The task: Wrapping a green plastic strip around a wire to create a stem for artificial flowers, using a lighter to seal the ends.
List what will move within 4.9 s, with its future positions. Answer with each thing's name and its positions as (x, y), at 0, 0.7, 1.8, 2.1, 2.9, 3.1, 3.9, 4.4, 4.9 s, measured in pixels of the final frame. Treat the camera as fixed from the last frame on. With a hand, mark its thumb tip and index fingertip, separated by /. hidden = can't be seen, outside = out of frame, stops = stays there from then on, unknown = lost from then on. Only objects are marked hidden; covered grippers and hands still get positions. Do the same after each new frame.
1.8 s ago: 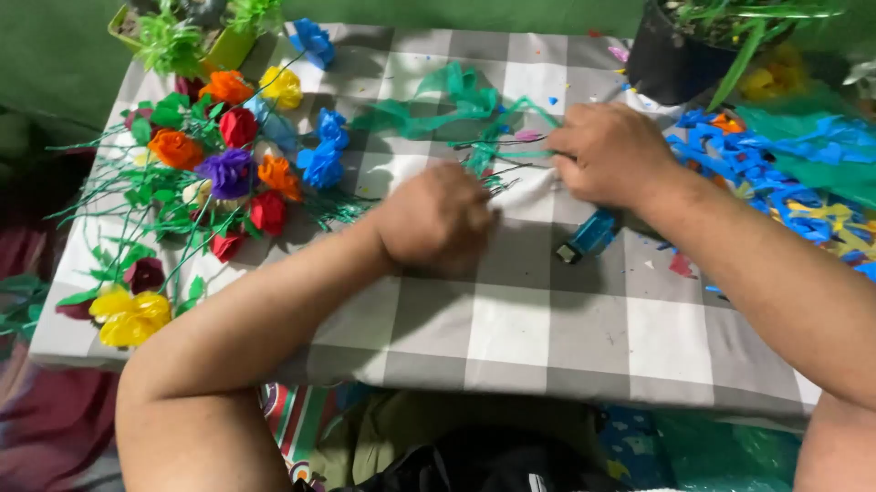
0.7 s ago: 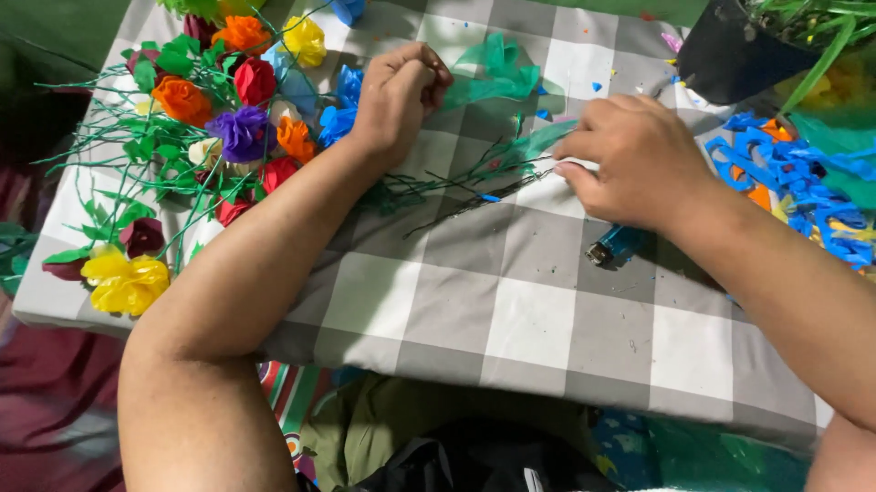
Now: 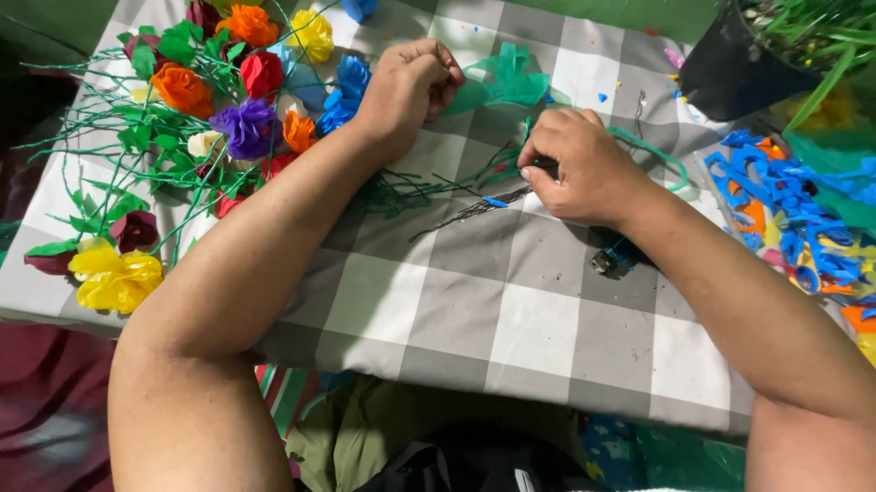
green plastic strip: (643, 146) (656, 181) (642, 181) (640, 179) (648, 210) (696, 182) (666, 240) (645, 238) (625, 240)
thin dark wire: (639, 116) (639, 116) (639, 116) (639, 116) (762, 149) (809, 161) (617, 227) (615, 220) (605, 219)
short green wrapped stem: hidden hidden hidden (584, 271) (564, 271) stops
left hand: (438, 74)/(454, 83) (579, 240)/(593, 202) (561, 193)/(538, 210) (550, 276)/(531, 270) (565, 204)/(589, 196) (580, 197)/(596, 171) (610, 238)/(627, 224) (597, 212)/(607, 220) (598, 203)/(596, 212)
right hand: (528, 172)/(529, 172) (632, 222)/(626, 227) (729, 151)/(718, 127) (658, 202)/(654, 194) (644, 186)/(649, 183) (838, 170)/(849, 176) (629, 234)/(630, 233) (662, 234)/(668, 233) (650, 231)/(641, 244)

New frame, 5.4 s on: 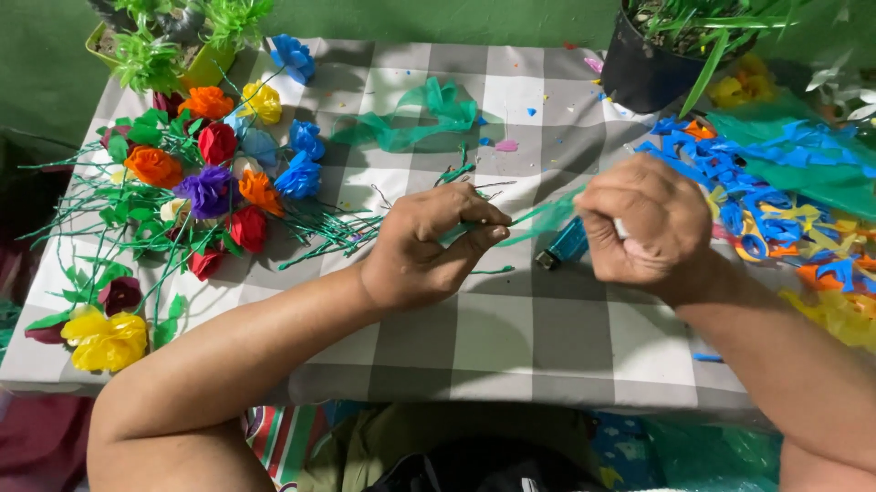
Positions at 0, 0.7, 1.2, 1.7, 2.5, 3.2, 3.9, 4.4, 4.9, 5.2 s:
green plastic strip: (537, 219) (527, 182) (427, 170) (421, 173) (416, 181) (421, 199) (413, 193) (415, 199) (415, 207) (522, 241)
thin dark wire: (527, 215) (519, 201) (515, 202) (481, 214) (480, 230) (496, 212) (504, 222) (510, 220) (523, 221) (551, 166)
left hand: (506, 219)/(507, 226) (491, 209)/(496, 165) (524, 255)/(525, 212) (511, 240)/(511, 209) (507, 255)/(518, 229) (523, 276)/(512, 222) (508, 238)/(504, 230) (500, 228)/(517, 231) (518, 276)/(531, 236) (507, 279)/(529, 233)
right hand: (586, 187)/(581, 206) (601, 208)/(592, 211) (583, 209)/(591, 210) (547, 227)/(549, 230) (542, 241)/(536, 244) (560, 221)/(563, 234) (547, 227)/(552, 242) (556, 227)/(560, 239) (566, 221)/(570, 233) (609, 185)/(616, 186)

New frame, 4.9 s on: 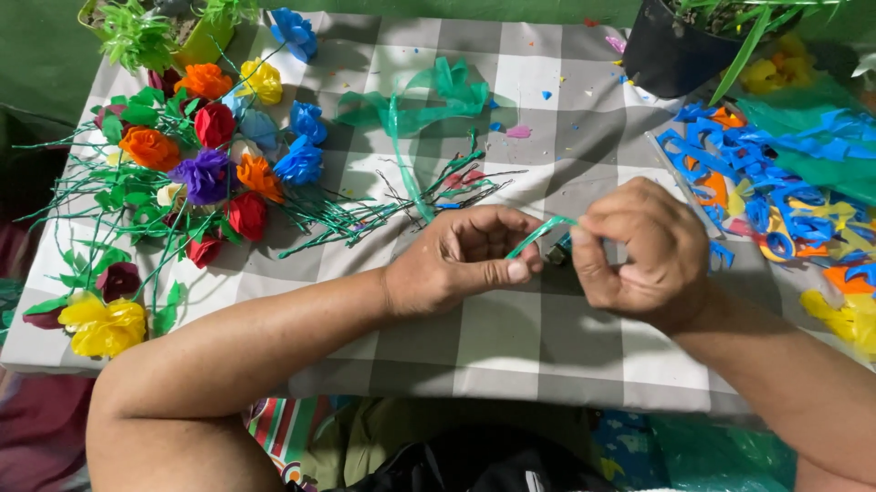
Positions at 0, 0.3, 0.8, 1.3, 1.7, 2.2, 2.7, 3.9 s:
green plastic strip: (418, 198) (531, 237) (572, 152) (542, 205) (461, 196) (455, 195) (448, 194) (533, 216)
thin dark wire: (534, 216) (566, 156) (530, 216) (495, 276) (467, 324) (494, 314) (499, 326) (492, 229)
left hand: (526, 273)/(541, 231) (514, 275)/(539, 227) (453, 140)/(444, 129) (447, 135)/(471, 154) (518, 257)/(524, 270) (527, 275)/(524, 278) (525, 268)/(516, 266) (514, 236)/(501, 240)
right hand: (580, 217)/(584, 229) (628, 178)/(635, 179) (704, 114)/(701, 118) (660, 174)/(639, 162) (577, 224)/(547, 230) (555, 214)/(545, 208) (527, 237)/(534, 244) (539, 235)/(545, 218)

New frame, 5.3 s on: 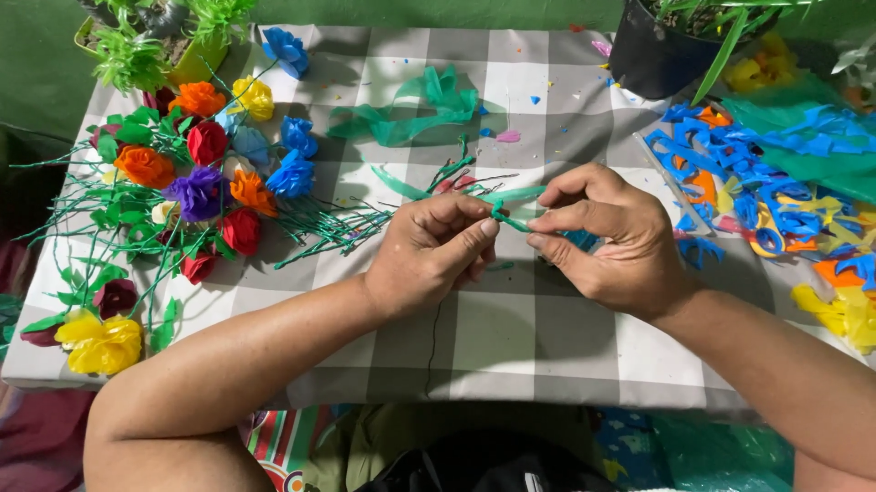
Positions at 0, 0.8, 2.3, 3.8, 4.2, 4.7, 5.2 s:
green plastic strip: (513, 197) (513, 199) (506, 238) (510, 244) (471, 206) (509, 280) (514, 271)
thin dark wire: (437, 321) (436, 318) (417, 329) (518, 222) (520, 229) (523, 230) (478, 234)
left hand: (491, 224)/(497, 220) (495, 237)/(498, 223) (514, 257)/(507, 255) (511, 249)/(509, 222) (508, 246)/(522, 239) (504, 250)/(508, 233) (512, 249)/(528, 245)
right hand: (529, 231)/(532, 227) (534, 234)/(540, 241) (529, 264)/(524, 266) (528, 235)/(540, 244) (531, 236)/(529, 248) (542, 222)/(547, 241) (548, 236)/(555, 252)

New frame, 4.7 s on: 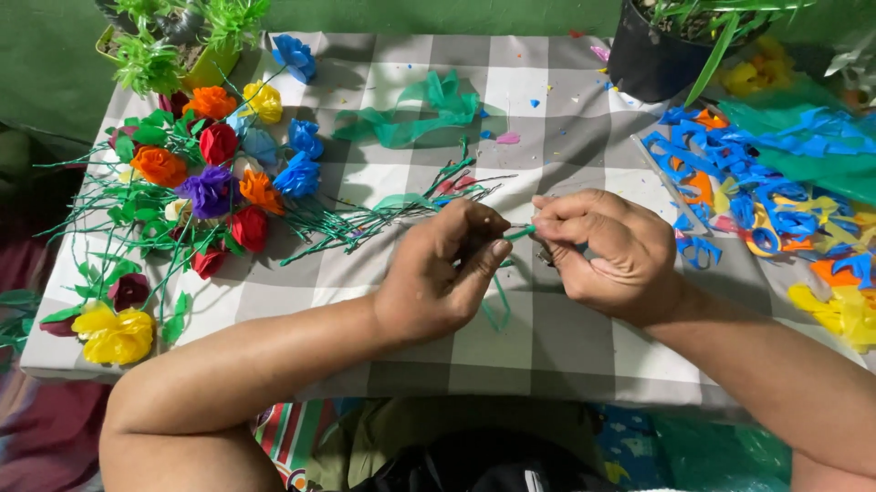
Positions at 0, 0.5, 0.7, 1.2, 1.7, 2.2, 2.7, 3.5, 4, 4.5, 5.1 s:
green plastic strip: (504, 273) (509, 265) (507, 206) (511, 242) (581, 147) (511, 254) (510, 280) (514, 263) (514, 245) (511, 256) (512, 246)
thin dark wire: (517, 225) (475, 229) (471, 230) (478, 226) (713, 81) (546, 192) (469, 233) (452, 226) (451, 225) (449, 216) (439, 209)
left hand: (500, 245)/(503, 228) (507, 244)/(523, 240) (524, 267)/(533, 248) (518, 268)/(531, 238) (372, 177)/(378, 191) (521, 251)/(521, 207) (511, 249)/(509, 234) (498, 224)/(496, 215) (502, 234)/(497, 220) (494, 220)/(492, 210) (485, 209)/(486, 199)
right hand: (536, 217)/(540, 236) (541, 230)/(548, 246) (536, 249)/(540, 259) (534, 223)/(540, 242) (734, 106)/(753, 127) (582, 195)/(588, 225) (530, 233)/(535, 246) (513, 260)/(527, 280) (510, 265)/(535, 272) (518, 258)/(521, 277) (517, 268)/(529, 278)

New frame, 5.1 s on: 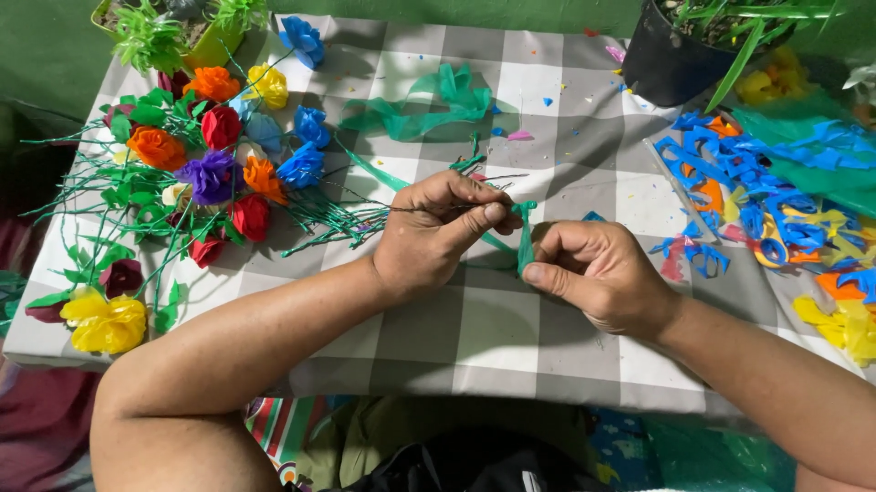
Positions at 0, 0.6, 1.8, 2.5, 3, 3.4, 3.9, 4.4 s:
green plastic strip: (524, 249) (520, 250) (521, 267) (529, 261) (547, 141) (499, 263) (465, 224) (480, 319)
thin dark wire: (452, 208) (452, 207) (452, 211) (502, 223) (594, 35) (546, 174) (529, 196) (538, 219)
left hand: (499, 209)/(499, 200) (500, 214)/(500, 203) (506, 224)/(503, 214) (538, 298)/(536, 206) (408, 166)/(422, 159) (512, 326)/(544, 177) (406, 316)/(511, 206) (525, 238)/(540, 222)
right hand: (528, 272)/(538, 281) (522, 270)/(527, 262) (531, 271)/(530, 268) (551, 234)/(554, 241) (703, 128)/(695, 137) (603, 201)/(602, 209) (597, 209)/(603, 207) (570, 218)/(572, 219)

